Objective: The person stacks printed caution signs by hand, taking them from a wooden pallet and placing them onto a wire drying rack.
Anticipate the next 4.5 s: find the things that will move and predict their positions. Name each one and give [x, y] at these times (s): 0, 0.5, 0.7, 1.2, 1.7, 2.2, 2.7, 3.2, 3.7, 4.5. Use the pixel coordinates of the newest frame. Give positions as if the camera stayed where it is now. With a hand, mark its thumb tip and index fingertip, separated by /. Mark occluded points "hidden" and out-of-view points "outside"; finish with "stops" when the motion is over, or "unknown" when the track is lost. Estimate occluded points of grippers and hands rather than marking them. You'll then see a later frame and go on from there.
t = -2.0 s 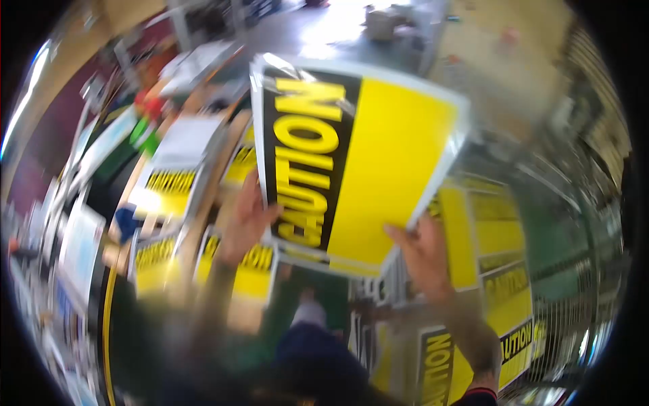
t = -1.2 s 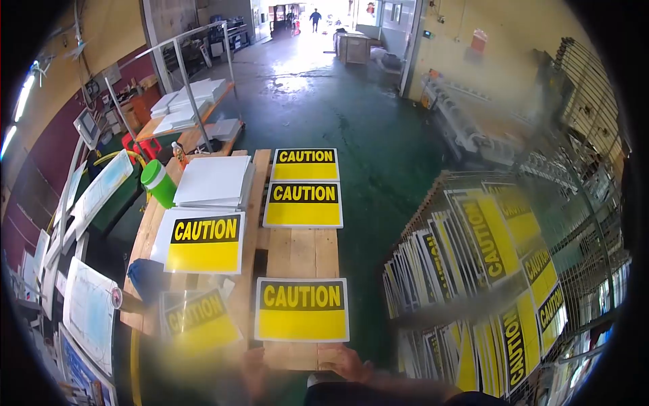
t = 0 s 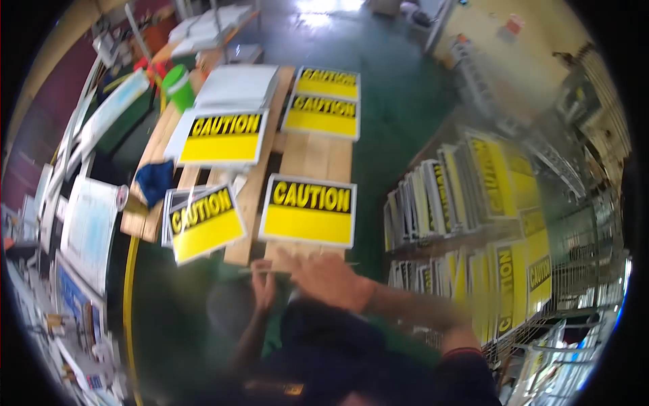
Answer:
stack of yellow caution signs: [284, 270] [310, 221] [310, 213] [309, 208] stops
stack of yellow caution signs: hidden hidden hidden hidden [509, 284] [509, 284] [516, 285] [536, 292] [526, 297] [536, 270]
bunch of yellow caution signs: hidden hidden hidden hidden [534, 232] [534, 232] [534, 232] [534, 234] [528, 204] [522, 148]
wire drying rack shelf: hidden hidden hidden hidden [497, 213] [540, 230] [581, 228] [583, 224] [583, 224] hidden
left hand: [271, 269]/[268, 264] [262, 243]/[257, 235] [267, 213]/[259, 207] [273, 207]/[263, 196] [269, 196]/[262, 191] [464, 195]/[465, 189] [517, 258]/[528, 238] [544, 220]/[541, 210] [537, 185]/[534, 184] [527, 130]/[527, 131]
right hand: [304, 276]/[288, 254] [351, 203]/[357, 193] [345, 205]/[356, 193] [343, 210]/[356, 199] [403, 216]/[420, 211] [550, 269]/[554, 268] [594, 261]/[600, 256] [552, 301]/[548, 299] [544, 304]/[542, 304] [551, 269]/[551, 266]

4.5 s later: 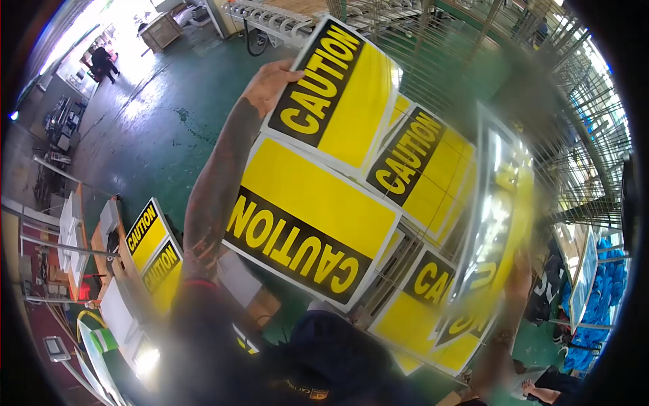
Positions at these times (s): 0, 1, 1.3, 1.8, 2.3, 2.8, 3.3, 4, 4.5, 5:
stack of yellow caution signs: [492, 233] [336, 210] [284, 246] outside outside [220, 390] [230, 384] [228, 361] [233, 354] [233, 354]
bunch of yellow caution signs: [335, 93] [155, 259] [202, 327] hidden hidden hidden hidden hidden hidden hidden
wire drying rack shelf: hidden hidden hidden hidden hidden hidden hidden hidden [338, 322] [437, 311]
left hand: [305, 72]/[312, 67] [137, 307]/[127, 286] [202, 376]/[182, 357] outside outside outside [217, 401]/[211, 394] [219, 375]/[205, 373] [216, 371]/[207, 370] [270, 365]/[267, 350]
right hand: [514, 252]/[513, 232] [375, 190]/[368, 172] [333, 248]/[317, 227] [237, 405]/[230, 398] [256, 404]/[247, 398] [237, 401]/[233, 389] [255, 378]/[251, 363] [249, 351]/[246, 343] [262, 364]/[264, 353] [449, 396]/[479, 373]

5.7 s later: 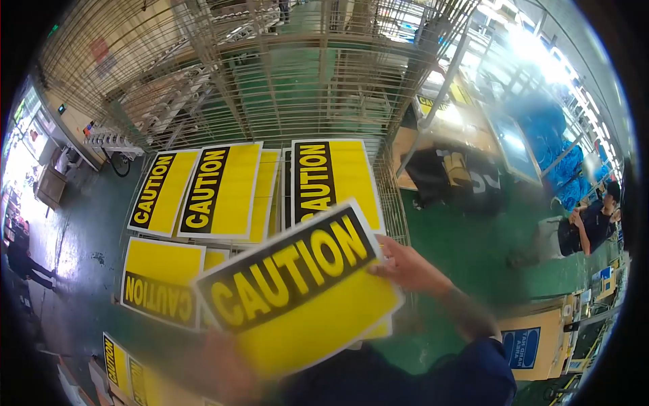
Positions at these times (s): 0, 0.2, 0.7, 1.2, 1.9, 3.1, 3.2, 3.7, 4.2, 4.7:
stack of yellow caution signs: [299, 289] [323, 224] [338, 188] [346, 187] [231, 197] [161, 221] [162, 244] [172, 276] [165, 280] outside
left hand: [238, 338]/[225, 317] [304, 296]/[303, 285] [324, 244]/[319, 237] [292, 257]/[297, 247] [183, 212]/[185, 206] [121, 268]/[129, 257] [131, 302]/[138, 292] [155, 321]/[157, 316] [172, 328]/[166, 324] outside
right hand: [369, 259]/[377, 225] [366, 193]/[372, 159] [358, 170]/[367, 147] [370, 176]/[366, 169] [252, 185]/[258, 183] [161, 212]/[164, 202] [155, 226]/[157, 217] [162, 261]/[164, 247] [152, 269]/[152, 261] outside

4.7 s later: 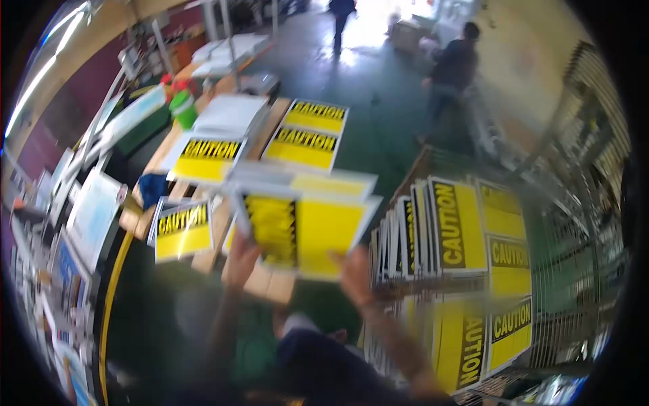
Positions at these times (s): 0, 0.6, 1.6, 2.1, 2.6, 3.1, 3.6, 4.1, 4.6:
stack of yellow caution signs: [302, 228] [231, 258] [223, 269] [276, 246] [261, 260] [261, 225] [366, 143] stops
wire drying rack shelf: hidden hidden hidden hidden hidden hidden [451, 257] [484, 256] [583, 242]
left hand: [261, 247]/[253, 221] [213, 266]/[208, 246] [205, 264]/[199, 248] [227, 260]/[218, 240] [229, 266]/[224, 252] [235, 231]/[232, 215] [233, 228]/[228, 210] [358, 226]/[362, 214] [464, 218]/[466, 191]
right hand: [330, 253]/[334, 250] [256, 274]/[272, 262] [249, 278]/[253, 272] [308, 282]/[317, 271] [314, 276]/[321, 266] [299, 247]/[310, 239] [333, 257]/[346, 251] [491, 338]/[501, 334] unknown

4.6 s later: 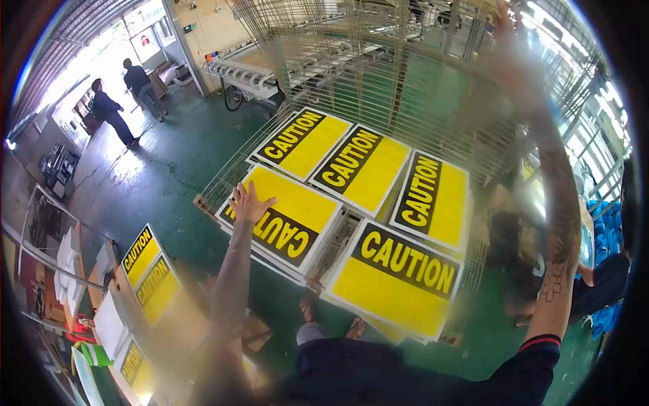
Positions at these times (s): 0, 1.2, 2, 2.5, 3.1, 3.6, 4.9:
stack of yellow caution signs: [281, 215] [271, 207] [293, 153] [299, 138] [300, 149] [306, 150] [305, 169]
wire drying rack shelf: [390, 66] [347, 49] [351, 56] [357, 60] [360, 64] [360, 64] [387, 67]
left hand: [274, 200]/[251, 181] [226, 170]/[230, 163] [258, 169]/[258, 168] [276, 161]/[271, 162] [271, 172]/[267, 162] [275, 163]/[267, 160] [263, 168]/[274, 156]
right hand: [488, 43]/[488, 6] [419, 74]/[412, 42] [432, 38]/[430, 17] [435, 42]/[429, 22] [437, 45]/[431, 26] [434, 44]/[429, 25] [434, 52]/[430, 20]

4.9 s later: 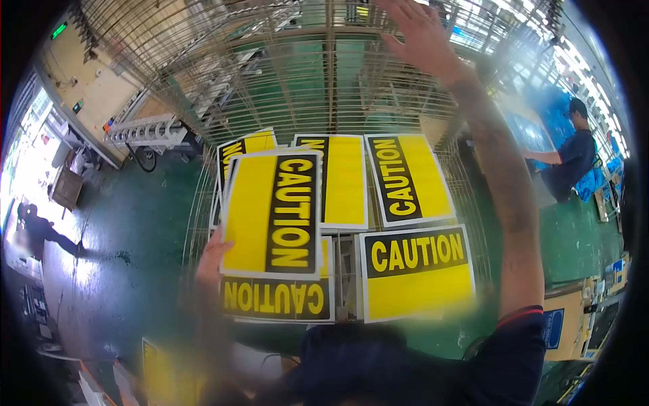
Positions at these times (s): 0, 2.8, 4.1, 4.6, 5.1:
stack of yellow caution signs: [272, 215] hidden outside stops
wire drying rack shelf: [324, 66] hidden [346, 232] [439, 320] [404, 200]

